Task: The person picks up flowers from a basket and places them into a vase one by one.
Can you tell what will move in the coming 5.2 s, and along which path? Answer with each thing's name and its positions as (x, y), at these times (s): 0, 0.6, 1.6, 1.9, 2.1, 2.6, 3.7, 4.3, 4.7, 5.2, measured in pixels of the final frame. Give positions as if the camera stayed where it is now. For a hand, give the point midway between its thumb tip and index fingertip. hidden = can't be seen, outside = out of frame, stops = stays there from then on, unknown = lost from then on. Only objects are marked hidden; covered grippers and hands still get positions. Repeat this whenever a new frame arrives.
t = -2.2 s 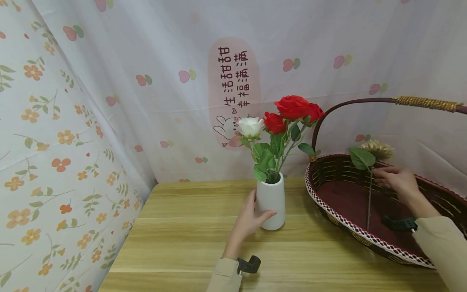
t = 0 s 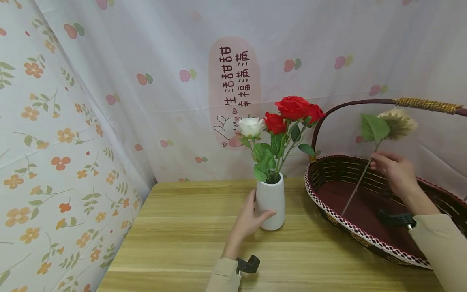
pale yellow flower with green leaf: (384, 135) (386, 131) (359, 136) (352, 132) (349, 128) (365, 112) (348, 117) (339, 127) (330, 127) hidden
right hand: (378, 154) (378, 148) (349, 156) (339, 157) (336, 154) (342, 137) (319, 143) (309, 153) (303, 155) unknown

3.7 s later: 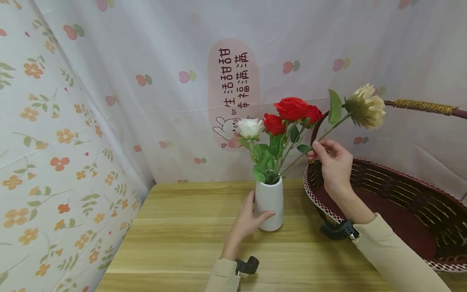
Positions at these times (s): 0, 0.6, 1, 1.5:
pale yellow flower with green leaf: (346, 118) (338, 128) (328, 128) hidden
right hand: (318, 144) (308, 153) (302, 156) unknown

